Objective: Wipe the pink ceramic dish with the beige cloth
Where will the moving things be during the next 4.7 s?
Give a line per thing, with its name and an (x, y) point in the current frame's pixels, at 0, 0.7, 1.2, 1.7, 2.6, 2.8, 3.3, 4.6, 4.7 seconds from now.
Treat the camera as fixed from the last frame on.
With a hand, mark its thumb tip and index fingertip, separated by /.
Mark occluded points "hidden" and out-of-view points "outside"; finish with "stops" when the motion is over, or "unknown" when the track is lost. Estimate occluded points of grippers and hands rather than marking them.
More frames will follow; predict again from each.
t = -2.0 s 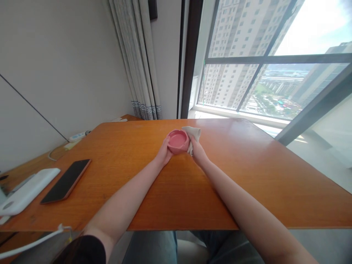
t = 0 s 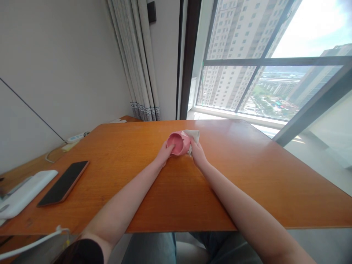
pink ceramic dish: (178, 144) (169, 139) (212, 136) (224, 141) stops
beige cloth: (193, 138) (181, 155) (181, 153) (180, 153) (172, 146) (173, 147) (176, 150) (172, 156) (172, 156)
left hand: (175, 143)/(175, 142) (160, 138)/(162, 136) (190, 168)/(190, 158) (182, 155)/(182, 155) (145, 140)/(142, 139) (148, 138)/(147, 136) (175, 150)/(176, 148) (160, 148)/(156, 148) (159, 148)/(156, 149)
right hand: (190, 138)/(187, 136) (188, 138)/(193, 130) (221, 132)/(218, 130) (235, 139)/(231, 137) (183, 157)/(182, 149) (188, 154)/(184, 147) (181, 150)/(185, 158) (184, 152)/(185, 146) (184, 152)/(185, 146)

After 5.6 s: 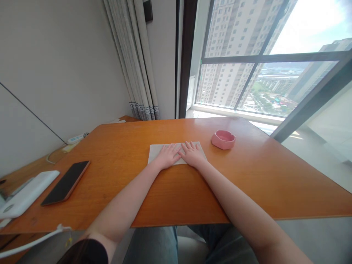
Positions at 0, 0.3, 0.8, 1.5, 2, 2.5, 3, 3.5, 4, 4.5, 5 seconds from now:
beige cloth: (176, 153) (176, 153) (172, 149) (169, 147) (168, 147) (169, 148) (192, 153) (235, 168) (239, 169) stops
left hand: (180, 155)/(180, 148) (161, 148)/(157, 144) (156, 147)/(154, 144) (175, 151)/(179, 149) (173, 153)/(176, 145) (171, 147)/(171, 141) (177, 153)/(176, 147) (175, 155)/(175, 148) (175, 153)/(177, 148) (171, 156)/(176, 154) (172, 156)/(176, 154)
right hand: (179, 153)/(182, 144) (184, 149)/(190, 142) (186, 146)/(188, 140) (178, 153)/(177, 148) (179, 153)/(178, 148) (184, 151)/(180, 147) (177, 154)/(179, 147) (221, 171)/(218, 159) (177, 151)/(175, 142) (172, 153)/(166, 148) (172, 153)/(166, 149)

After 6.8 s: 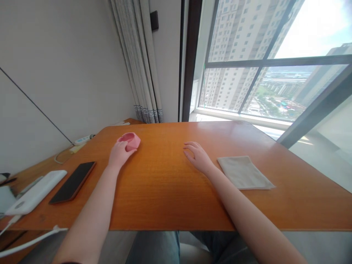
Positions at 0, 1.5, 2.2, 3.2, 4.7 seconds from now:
pink ceramic dish: (130, 141) (121, 146) stops
beige cloth: (244, 173) (185, 169) (104, 173) stops
left hand: (138, 149)/(131, 148) (195, 189)/(198, 175) (119, 173)/(116, 169) (183, 152)/(184, 153) (183, 152)/(184, 153)

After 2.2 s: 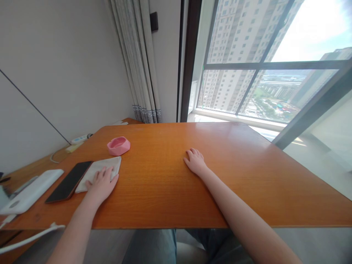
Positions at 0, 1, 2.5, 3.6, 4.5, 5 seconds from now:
pink ceramic dish: (118, 146) (118, 146) (118, 146) (125, 142) (178, 152) (177, 154)
beige cloth: (101, 173) (99, 175) (99, 175) (99, 175) (99, 175) (115, 175)
left hand: (115, 174)/(112, 170) (180, 153)/(181, 154) (180, 152)/(181, 154) (135, 144)/(132, 144) (169, 152)/(169, 145) (116, 172)/(120, 166)
right hand: (184, 158)/(186, 153) (182, 152)/(177, 145) (182, 152)/(177, 146) (182, 151)/(179, 148) (185, 147)/(183, 145) (185, 147)/(183, 145)

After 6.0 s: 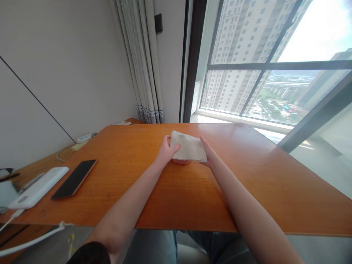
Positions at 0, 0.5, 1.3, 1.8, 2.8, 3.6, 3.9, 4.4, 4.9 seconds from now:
pink ceramic dish: (181, 158) (178, 149) (174, 142) stops
beige cloth: (188, 147) (183, 152) (180, 153) stops
left hand: (181, 144)/(174, 137) (176, 149)/(176, 145) (172, 146)/(172, 139) (170, 147)/(168, 137) (177, 148)/(165, 135) (174, 146)/(169, 139) (176, 148)/(167, 137) (176, 148)/(170, 136) (176, 147)/(171, 139)
right hand: (195, 136)/(186, 140) (183, 159)/(183, 158) (179, 153)/(179, 155) (178, 154)/(177, 157) (178, 153)/(176, 156) stops

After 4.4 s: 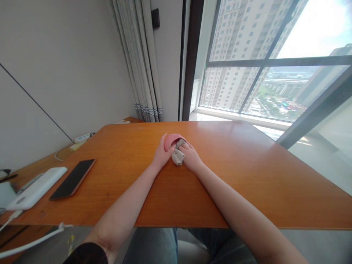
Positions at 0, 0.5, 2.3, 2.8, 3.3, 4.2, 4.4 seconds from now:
pink ceramic dish: (174, 142) (173, 141) (170, 144) (173, 142) (173, 142) (181, 154) (176, 152)
beige cloth: (178, 153) (179, 152) (178, 143) (183, 142) (183, 138) (184, 141) (182, 142)
left hand: (175, 146)/(168, 135) (175, 146)/(170, 137) (172, 143)/(171, 138) (174, 142)/(175, 137) (172, 141)/(175, 134) (174, 142)/(182, 142) (172, 141)/(178, 139)
right hand: (177, 152)/(175, 154) (177, 152)/(175, 152) (184, 151)/(177, 139) (183, 149)/(180, 141) (184, 145)/(184, 134) (186, 145)/(182, 139) (184, 148)/(180, 141)

